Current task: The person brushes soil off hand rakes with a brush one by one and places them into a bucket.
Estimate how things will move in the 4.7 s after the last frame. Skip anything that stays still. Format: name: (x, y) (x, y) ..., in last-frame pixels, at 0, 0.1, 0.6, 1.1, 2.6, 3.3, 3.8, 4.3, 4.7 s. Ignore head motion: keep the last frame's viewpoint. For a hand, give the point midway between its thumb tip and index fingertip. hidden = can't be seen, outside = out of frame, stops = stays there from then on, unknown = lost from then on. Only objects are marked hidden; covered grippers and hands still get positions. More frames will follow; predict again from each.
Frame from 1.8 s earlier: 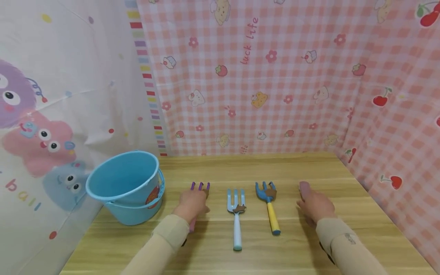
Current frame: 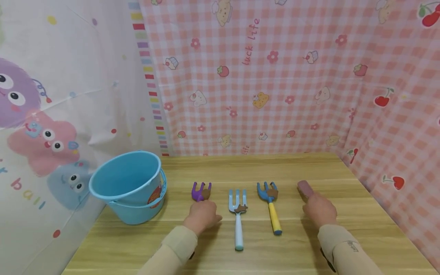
light blue hand rake: (238, 215) (238, 215) (238, 215) (238, 215) (229, 210) (225, 201) (225, 199) stops
pink brush: (309, 196) (309, 195) (302, 191) (294, 189) (283, 189) (253, 198) (250, 203) (252, 200) (247, 200)
left hand: (216, 213) (218, 214) (231, 218) (237, 220) (226, 215) (222, 204) (222, 203) stops
right hand: (305, 202) (304, 202) (299, 198) (291, 193) (281, 192) (253, 203) (251, 207) (255, 203) (248, 204)

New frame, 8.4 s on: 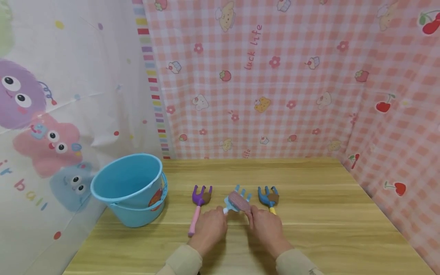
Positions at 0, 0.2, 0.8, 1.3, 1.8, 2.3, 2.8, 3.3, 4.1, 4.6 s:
light blue hand rake: (226, 209) (226, 211) (228, 210) (226, 211) (227, 210) (222, 208) (221, 203) (214, 201) stops
pink brush: (247, 209) (254, 207) (247, 208) (257, 204) (248, 208) (258, 202) (247, 207) (267, 203) (263, 199) (262, 198)
left hand: (223, 213) (222, 214) (223, 213) (222, 215) (222, 215) (216, 215) (217, 208) (212, 203) stops
right hand: (247, 210) (253, 209) (248, 211) (258, 205) (247, 210) (258, 204) (247, 210) (264, 205) (262, 202) (261, 203)

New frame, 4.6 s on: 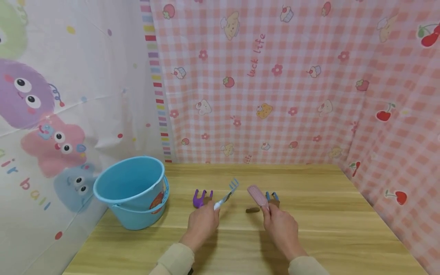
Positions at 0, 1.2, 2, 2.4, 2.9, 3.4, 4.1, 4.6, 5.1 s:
light blue hand rake: (219, 204) (225, 213) (228, 219) stops
pink brush: (263, 203) (247, 206) (260, 206) (252, 210) (259, 207) (253, 210) (253, 208) (258, 207) (250, 210)
left hand: (216, 208) (222, 216) (225, 220) stops
right hand: (262, 207) (246, 208) (258, 208) (251, 211) (258, 209) (253, 212) (254, 210) (258, 211) (252, 211)

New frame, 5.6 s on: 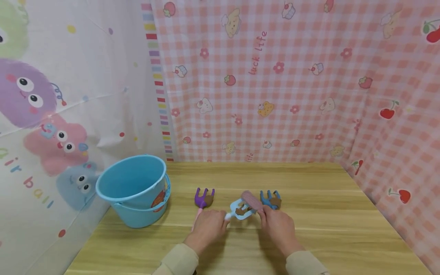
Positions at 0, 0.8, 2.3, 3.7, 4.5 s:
pink brush: (259, 207) (257, 211) (255, 208) (252, 213) (255, 213)
right hand: (259, 209) (257, 213) (254, 211) (252, 215) (253, 215)

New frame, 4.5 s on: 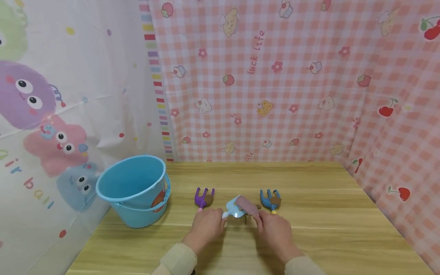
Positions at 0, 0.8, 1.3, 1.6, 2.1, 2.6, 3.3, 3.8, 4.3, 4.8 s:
light blue hand rake: (225, 215) (226, 214) (226, 212) (228, 213) (223, 201) (200, 175) (138, 170) (123, 177) (126, 181) (131, 186)
pink brush: (254, 212) (248, 212) (265, 205) (248, 212) (270, 209) stops
left hand: (222, 217) (221, 216) (221, 214) (223, 216) (221, 201) (197, 181) (139, 174) (125, 180) (130, 185) (130, 187)
right hand: (253, 214) (248, 214) (262, 209) (249, 214) (267, 211) (269, 211) (271, 212) (272, 211) (271, 212) (269, 212)

